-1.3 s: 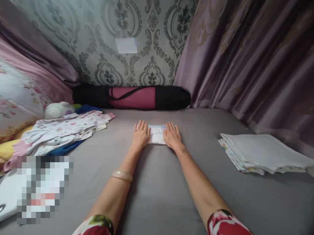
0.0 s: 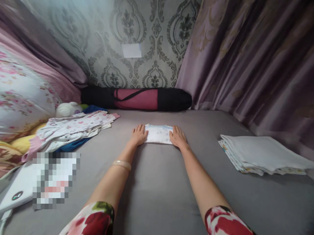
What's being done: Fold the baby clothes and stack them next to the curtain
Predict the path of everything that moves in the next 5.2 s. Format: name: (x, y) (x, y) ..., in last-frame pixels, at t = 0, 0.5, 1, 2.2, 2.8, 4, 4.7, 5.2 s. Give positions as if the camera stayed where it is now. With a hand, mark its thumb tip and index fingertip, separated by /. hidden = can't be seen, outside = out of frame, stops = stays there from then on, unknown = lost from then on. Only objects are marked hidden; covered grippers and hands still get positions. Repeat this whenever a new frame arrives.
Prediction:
white baby garment with blue trim: (159, 134) (159, 134) (159, 134) (158, 159) (158, 161) (157, 157) stops
left hand: (147, 131)/(145, 126) (146, 128)/(145, 126) (146, 128)/(146, 126) (134, 165)/(141, 163) (149, 160)/(155, 150) (153, 152)/(150, 143) (149, 151)/(146, 142) (145, 151)/(143, 142)
right hand: (171, 132)/(174, 126) (171, 130)/(173, 128) (171, 130)/(171, 126) (182, 165)/(175, 164) (166, 162)/(163, 149) (160, 154)/(161, 144) (164, 152)/(166, 143) (168, 153)/(169, 142)

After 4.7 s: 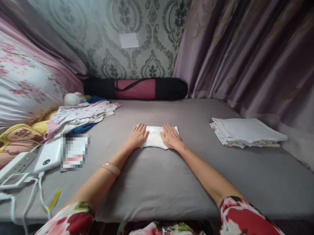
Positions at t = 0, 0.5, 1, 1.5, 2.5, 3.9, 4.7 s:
left hand: (148, 132)/(146, 126) (145, 132)/(143, 126) (142, 133)/(142, 127) (140, 133)/(142, 127) (137, 130)/(139, 125) (133, 128)/(135, 126) (138, 133)/(134, 135)
right hand: (161, 133)/(163, 126) (165, 132)/(167, 125) (167, 133)/(170, 127) (165, 135)/(167, 128) (147, 135)/(149, 127) (136, 132)/(136, 125) (177, 134)/(178, 140)

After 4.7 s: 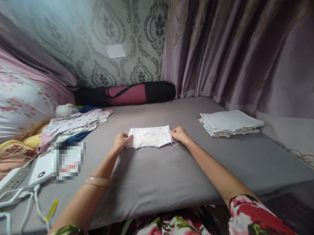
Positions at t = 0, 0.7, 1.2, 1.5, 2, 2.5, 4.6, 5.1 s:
white baby garment with blue trim: (151, 136) (155, 136) (211, 122) (239, 113) (256, 111) (250, 114) (230, 114) (230, 114)
left hand: (132, 135)/(129, 138) (136, 131)/(132, 133) (176, 117)/(175, 112) (199, 113)/(199, 111) (224, 116)/(222, 112) (220, 124)/(218, 120) (132, 129)/(130, 128) (123, 131)/(124, 130)
right hand: (170, 132)/(171, 137) (167, 134)/(169, 137) (207, 124)/(207, 126) (237, 116)/(236, 117) (259, 111)/(255, 110) (255, 114)/(253, 112) (184, 116)/(183, 111) (138, 139)/(139, 133)

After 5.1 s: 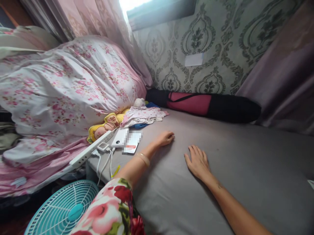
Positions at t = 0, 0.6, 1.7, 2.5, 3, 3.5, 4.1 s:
pink patterned long-sleeve baby shirt: (143, 115) (145, 113) (182, 116) (232, 131) (239, 165) (225, 168) (223, 171)
left hand: (173, 137)/(174, 136) (131, 120)/(132, 116) (186, 86)/(186, 82) (224, 91)/(229, 82) (212, 121)/(207, 123) (212, 136)/(206, 138) (215, 144)/(209, 141)
right hand: (186, 154)/(189, 147) (187, 155)/(189, 148) (192, 151)/(193, 144) (261, 135)/(254, 136) (300, 154)/(291, 154) (264, 157)/(253, 157) (242, 154)/(236, 152)

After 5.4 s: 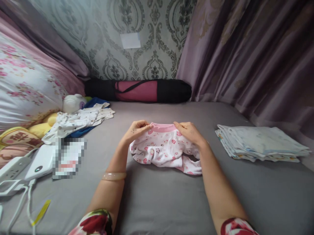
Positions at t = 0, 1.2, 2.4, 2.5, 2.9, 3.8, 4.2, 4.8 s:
pink patterned long-sleeve baby shirt: (163, 148) (137, 135) (159, 107) (161, 101) (160, 111) (156, 113) (153, 106) (144, 201)
left hand: (153, 126)/(151, 130) (100, 83)/(103, 85) unknown
right hand: (174, 124)/(183, 133) (177, 85)/(185, 88) (187, 67)/(192, 77) (188, 60)/(192, 72) (190, 83)/(196, 89) (186, 72)/(189, 82) (205, 60)/(198, 61) unknown

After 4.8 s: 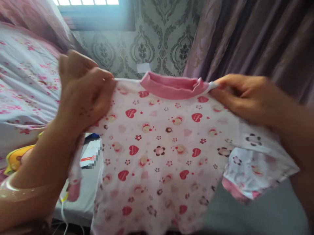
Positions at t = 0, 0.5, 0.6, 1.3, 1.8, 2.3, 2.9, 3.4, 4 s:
pink patterned long-sleeve baby shirt: (162, 153) (159, 169) (159, 166) (159, 149) (158, 151) (158, 148) (162, 145) (159, 143) (156, 143)
left hand: (119, 93)/(119, 92) (146, 132)/(145, 133) (147, 131)/(145, 132) (147, 123)/(146, 123) (156, 122)/(154, 124) (155, 121)/(153, 122) (169, 126)/(171, 126) (176, 129)/(176, 127) (178, 131)/(176, 126)
right hand: (210, 95)/(205, 94) (177, 133)/(179, 135) (176, 133)/(178, 135) (172, 124)/(174, 124) (166, 123)/(167, 124) (166, 122)/(166, 122) (194, 131)/(196, 131) (197, 129)/(196, 128) (211, 132)/(206, 129)

